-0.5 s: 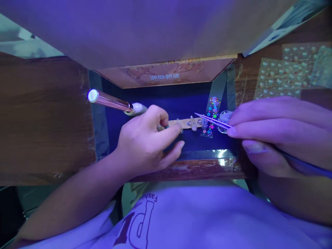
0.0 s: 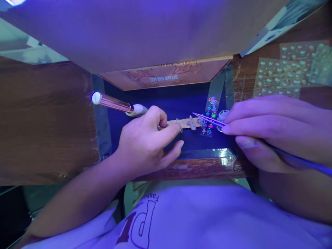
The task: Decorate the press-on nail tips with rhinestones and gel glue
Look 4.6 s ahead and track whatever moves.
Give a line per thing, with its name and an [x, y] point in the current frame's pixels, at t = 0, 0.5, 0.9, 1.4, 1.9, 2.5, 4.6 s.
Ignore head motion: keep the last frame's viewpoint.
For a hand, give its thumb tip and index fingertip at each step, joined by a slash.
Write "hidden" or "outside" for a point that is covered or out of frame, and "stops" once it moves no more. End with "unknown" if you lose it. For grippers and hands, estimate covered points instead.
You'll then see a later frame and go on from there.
long blue metal tweezers: hidden hidden [255, 162] [244, 160] [240, 159] [240, 160] [272, 144]
left hand: [180, 139]/[173, 131] [177, 142]/[173, 129] [176, 138]/[173, 120] [176, 138]/[172, 122] [178, 138]/[172, 123] [177, 138]/[173, 123] [177, 136]/[177, 134]

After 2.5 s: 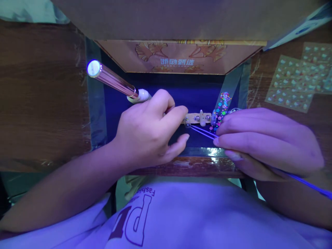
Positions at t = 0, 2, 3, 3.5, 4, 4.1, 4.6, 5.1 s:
long blue metal tweezers: [264, 164] [319, 150] [328, 152] [324, 153] hidden outside [311, 177] [295, 171]
left hand: [184, 133]/[180, 116] [184, 131]/[184, 128] [186, 128]/[188, 127] [183, 128]/[186, 130] [183, 152]/[185, 158] [184, 158]/[184, 167] [213, 166]/[221, 151] [220, 151]/[227, 131]
right hand: [223, 148]/[223, 152] [281, 138]/[252, 137] [278, 135]/[272, 146] [267, 141]/[257, 143] outside/[313, 190] [305, 200]/[291, 191] [279, 162]/[279, 157] [267, 156]/[263, 152]

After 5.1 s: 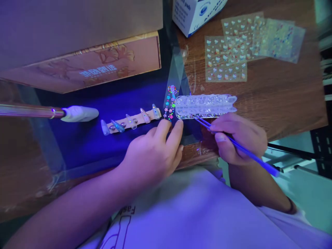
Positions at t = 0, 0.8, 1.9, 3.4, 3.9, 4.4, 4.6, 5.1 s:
long blue metal tweezers: [235, 144] [236, 147] [236, 146] [247, 144] hidden [186, 121] [178, 130] [165, 144]
left hand: [178, 144]/[179, 123] [175, 146]/[179, 129] [176, 146]/[179, 129] [177, 158]/[181, 142] [112, 161]/[112, 156] [126, 141]/[118, 122] [127, 137]/[119, 120] [131, 136]/[124, 123]
right hand: [214, 137]/[209, 134] [213, 134]/[211, 136] [212, 134]/[210, 138] [250, 147]/[234, 143] [164, 131]/[143, 141] [155, 119]/[144, 129] [147, 127]/[145, 137] [141, 137]/[141, 143]

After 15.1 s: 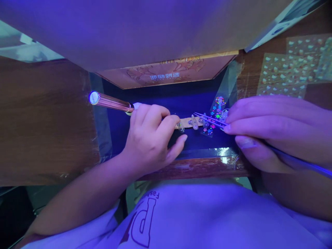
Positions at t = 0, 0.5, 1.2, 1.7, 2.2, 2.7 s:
long blue metal tweezers: hidden [265, 132] [226, 122] [227, 123] [231, 122] [240, 143]
left hand: [182, 135]/[176, 125] [183, 142]/[177, 131] [155, 164]/[145, 158] [162, 157]/[152, 145] [162, 155]/[150, 143] [161, 149]/[153, 138]

